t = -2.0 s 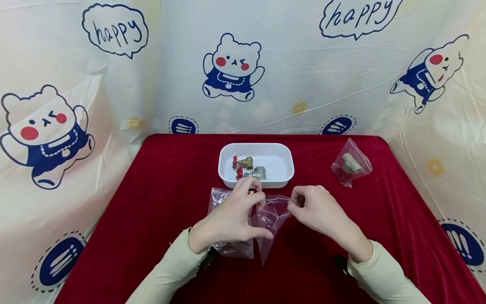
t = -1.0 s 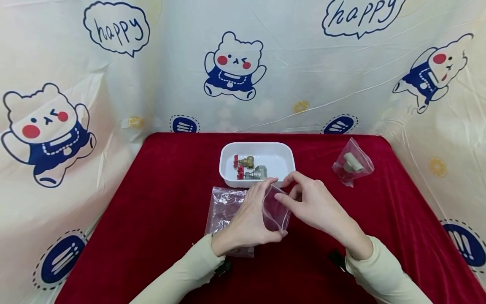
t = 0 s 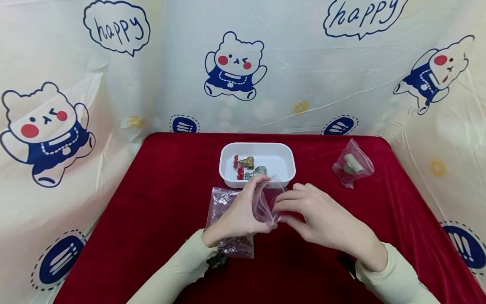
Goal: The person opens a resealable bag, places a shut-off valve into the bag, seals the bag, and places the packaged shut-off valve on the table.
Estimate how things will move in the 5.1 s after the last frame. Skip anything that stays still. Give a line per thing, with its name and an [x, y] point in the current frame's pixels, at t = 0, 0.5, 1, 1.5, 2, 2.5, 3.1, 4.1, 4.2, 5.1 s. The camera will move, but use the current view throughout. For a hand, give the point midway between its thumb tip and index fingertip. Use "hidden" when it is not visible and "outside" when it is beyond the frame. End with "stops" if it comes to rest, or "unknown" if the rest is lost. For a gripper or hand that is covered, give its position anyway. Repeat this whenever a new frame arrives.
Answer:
clear resealable plastic bag: [268, 203] [267, 208] [267, 214] [266, 207] [267, 202] [264, 205] stops
right hand: [268, 218] [275, 222] [263, 221] [268, 218] [264, 213] [267, 219] [279, 179] [267, 149] [266, 150] [258, 165]

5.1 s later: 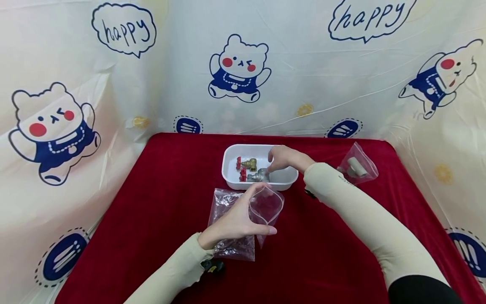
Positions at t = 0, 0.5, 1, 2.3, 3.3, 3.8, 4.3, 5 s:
silver shut-off valve with red handwheel: [257, 176] [255, 176] [255, 176] [254, 174] [254, 170] [257, 166] [263, 162] [276, 157]
right hand: [261, 166] [259, 175] [257, 176] [255, 172] [251, 171] [253, 163] [260, 159] [273, 152]

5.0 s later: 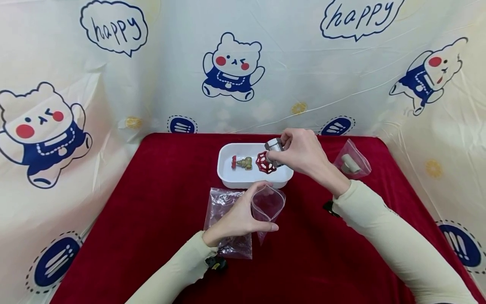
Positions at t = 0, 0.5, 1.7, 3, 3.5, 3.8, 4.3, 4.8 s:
silver shut-off valve with red handwheel: [271, 155] [278, 156] [276, 180] [270, 188] [270, 190] [269, 189] stops
left hand: [268, 204] [268, 203] [270, 200] [270, 198] [270, 197] stops
right hand: [268, 150] [275, 150] [271, 177] [267, 185] [265, 189] [264, 188] stops

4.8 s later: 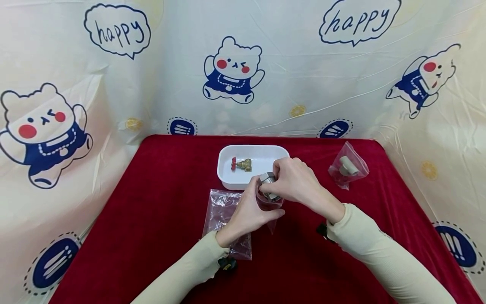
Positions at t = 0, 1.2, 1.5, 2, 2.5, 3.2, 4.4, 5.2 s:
silver shut-off valve with red handwheel: [269, 187] [268, 189] [267, 189] [266, 191] [265, 191] [265, 193] [266, 199] [271, 205]
left hand: [270, 194] [272, 191] [272, 192] [270, 193] [268, 192] [268, 193] [257, 185] [253, 190]
right hand: [264, 185] [267, 189] [267, 190] [266, 192] [266, 193] [266, 194] [266, 205] [284, 199]

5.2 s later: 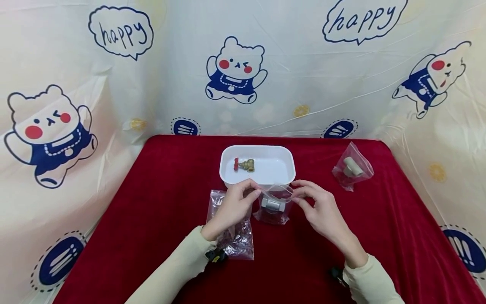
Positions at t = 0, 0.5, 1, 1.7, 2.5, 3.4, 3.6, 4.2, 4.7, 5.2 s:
right hand: [286, 200] [291, 198] [284, 192] [253, 195] [254, 196] [260, 197] [261, 197] [265, 198] [269, 198] [272, 199]

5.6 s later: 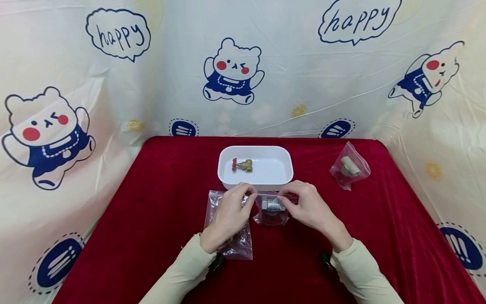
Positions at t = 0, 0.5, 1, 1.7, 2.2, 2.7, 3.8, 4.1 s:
right hand: [272, 199] [276, 199] [281, 200] [282, 199] [276, 198] [269, 198] [270, 204] [276, 204]

